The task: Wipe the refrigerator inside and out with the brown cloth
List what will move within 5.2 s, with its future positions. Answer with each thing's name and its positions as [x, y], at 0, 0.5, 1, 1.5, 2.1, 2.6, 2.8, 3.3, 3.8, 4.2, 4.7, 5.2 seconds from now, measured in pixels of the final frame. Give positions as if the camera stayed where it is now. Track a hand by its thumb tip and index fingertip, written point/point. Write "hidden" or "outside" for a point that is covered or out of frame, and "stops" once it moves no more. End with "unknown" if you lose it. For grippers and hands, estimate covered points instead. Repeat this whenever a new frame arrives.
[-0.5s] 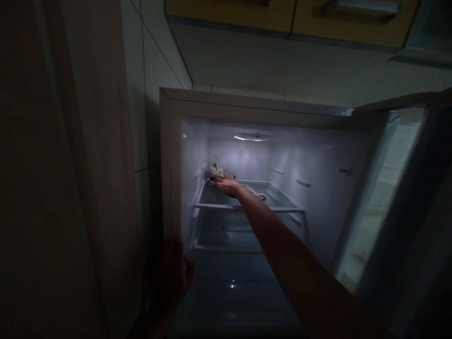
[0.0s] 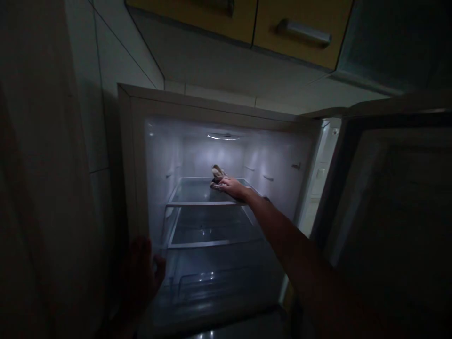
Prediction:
brown patterned cloth: [219, 176] [183, 181] [81, 140] [90, 110] [275, 93] [107, 137] [107, 204] [129, 77] [301, 106] [213, 83] [159, 115] [180, 149]
right hand: [220, 186]/[218, 186] [174, 188]/[173, 185] [109, 171]/[104, 160] [117, 151]/[105, 140] [249, 109]/[259, 101] [89, 183]/[95, 165] [106, 245]/[105, 229] [148, 123]/[148, 105] [278, 124]/[286, 115] [188, 114]/[202, 102] [136, 145]/[145, 136] [170, 159]/[172, 149]

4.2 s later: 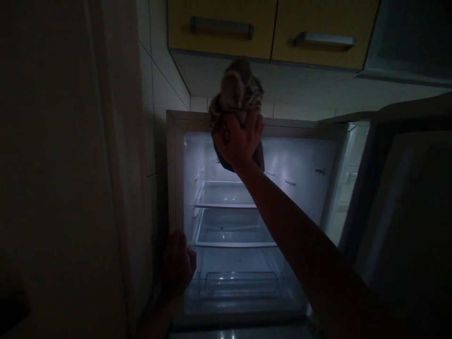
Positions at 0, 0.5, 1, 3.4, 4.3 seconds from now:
brown patterned cloth: [237, 102] [192, 130] [206, 156] [201, 259] [200, 263]
right hand: [216, 128]/[227, 117] [176, 155]/[181, 148] [198, 165]/[199, 157] [191, 299]/[188, 281] [189, 300]/[190, 267]

